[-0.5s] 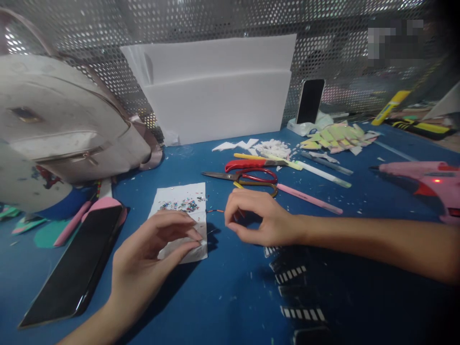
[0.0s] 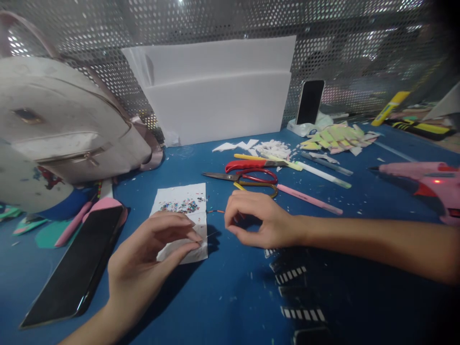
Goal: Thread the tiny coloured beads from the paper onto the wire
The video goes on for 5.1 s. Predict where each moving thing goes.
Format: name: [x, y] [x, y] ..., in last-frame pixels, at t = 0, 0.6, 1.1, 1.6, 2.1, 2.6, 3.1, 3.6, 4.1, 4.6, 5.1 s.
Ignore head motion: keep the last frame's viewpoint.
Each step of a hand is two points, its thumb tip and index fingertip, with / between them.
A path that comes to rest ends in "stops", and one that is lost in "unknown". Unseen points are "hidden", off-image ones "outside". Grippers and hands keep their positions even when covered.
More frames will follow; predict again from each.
left hand: [190, 244]/[189, 225] [188, 244]/[184, 227] [193, 241]/[197, 235] [195, 239]/[200, 239] [197, 244]/[199, 248] [197, 238]/[203, 238] [196, 239]/[199, 246] [214, 235]/[215, 233] [218, 226]/[218, 232] [207, 229]/[204, 227] [198, 226]/[191, 221]
right hand: [231, 229]/[234, 232] [234, 229]/[236, 232] [235, 227]/[237, 231] [234, 227]/[236, 231] [234, 227]/[236, 231] [234, 226]/[236, 230] [234, 224]/[236, 227] [232, 218]/[235, 220] [235, 216]/[237, 219] stops

